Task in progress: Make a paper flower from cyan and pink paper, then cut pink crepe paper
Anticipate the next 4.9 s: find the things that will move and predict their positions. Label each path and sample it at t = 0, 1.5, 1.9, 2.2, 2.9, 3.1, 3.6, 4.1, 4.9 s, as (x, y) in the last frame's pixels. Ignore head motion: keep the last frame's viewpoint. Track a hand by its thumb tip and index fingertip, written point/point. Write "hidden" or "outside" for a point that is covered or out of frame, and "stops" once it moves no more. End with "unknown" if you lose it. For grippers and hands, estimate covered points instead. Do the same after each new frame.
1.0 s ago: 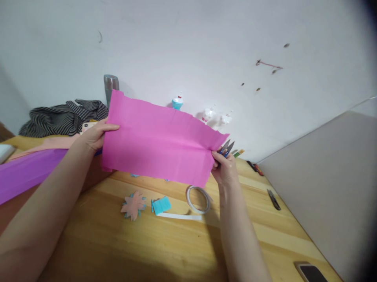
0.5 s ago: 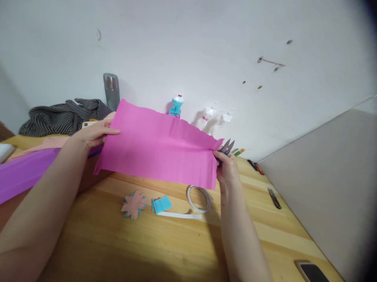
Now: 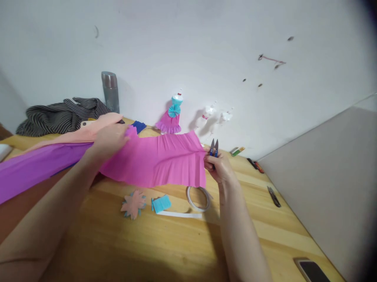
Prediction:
pink crepe paper sheet: (156, 160) (156, 158) (158, 155) (158, 153) stops
small blue thread snips: (214, 150) (206, 152) (203, 151) (202, 151) (198, 152) (203, 151) (206, 149) stops
left hand: (135, 138)/(136, 132) (176, 146)/(181, 144) (176, 142)/(175, 143) unknown
right hand: (203, 158)/(202, 152) (194, 152)/(194, 153) (192, 151)/(194, 151) (191, 152)/(194, 156) (187, 152)/(194, 157) (191, 152)/(194, 157) (193, 150)/(196, 154) stops

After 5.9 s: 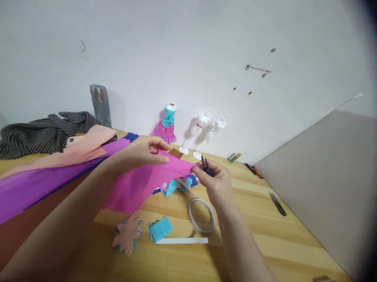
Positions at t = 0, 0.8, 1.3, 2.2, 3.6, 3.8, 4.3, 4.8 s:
small blue thread snips: (206, 166) (206, 166) (203, 165) (199, 165) (206, 172) (205, 172) (204, 173) (203, 174)
left hand: (169, 161)/(170, 152) (167, 162)/(166, 159) (171, 155)/(164, 154) (168, 151)/(164, 152) (170, 153)/(163, 151) (170, 153)/(163, 152) stops
right hand: (192, 167)/(194, 171) (192, 167)/(194, 172) (191, 167)/(192, 171) (186, 165)/(187, 166) (201, 172)/(203, 186) (200, 171)/(201, 185) (196, 173)/(199, 186) (195, 173)/(198, 186)

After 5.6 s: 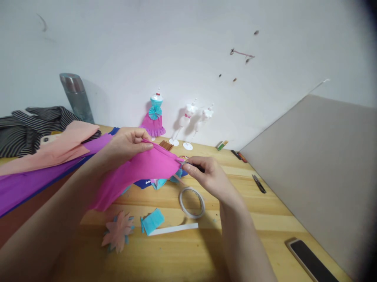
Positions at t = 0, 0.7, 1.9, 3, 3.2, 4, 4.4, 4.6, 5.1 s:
pink crepe paper sheet: (138, 167) (138, 166) (138, 167) (138, 168) (138, 168) (138, 170) stops
small blue thread snips: (189, 164) (190, 164) (191, 164) (188, 165) (190, 164) (191, 155) (189, 155) stops
left hand: (156, 147)/(150, 147) (156, 149)/(150, 147) (155, 145)/(150, 146) (155, 147)/(151, 148) (156, 147)/(150, 147) (159, 151)/(152, 151) (159, 155)/(159, 147) (158, 161)/(156, 152) (162, 159)/(159, 158)
right hand: (181, 164)/(186, 177) (183, 165)/(183, 176) (185, 168)/(183, 164) (180, 168)/(180, 164) (180, 167)/(180, 164) (172, 160)/(178, 162) (172, 160)/(180, 165) stops

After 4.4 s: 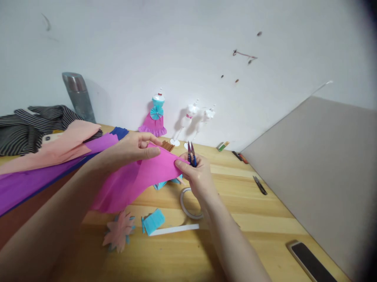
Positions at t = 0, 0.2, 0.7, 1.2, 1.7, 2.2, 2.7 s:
small blue thread snips: (191, 156) (192, 156) (190, 156) (203, 150) (190, 163) (187, 163) (184, 163)
left hand: (161, 155)/(161, 147) (160, 161)/(157, 152) (164, 159)/(161, 159) (160, 152)/(160, 150) (159, 149)/(159, 150) (159, 150)/(157, 152) (161, 151)/(158, 154)
right hand: (174, 161)/(182, 166) (174, 160)/(181, 165) (173, 161)/(179, 166) (193, 153)/(189, 155) (184, 167)/(181, 166) (182, 165)/(179, 165) (178, 164)/(178, 169)

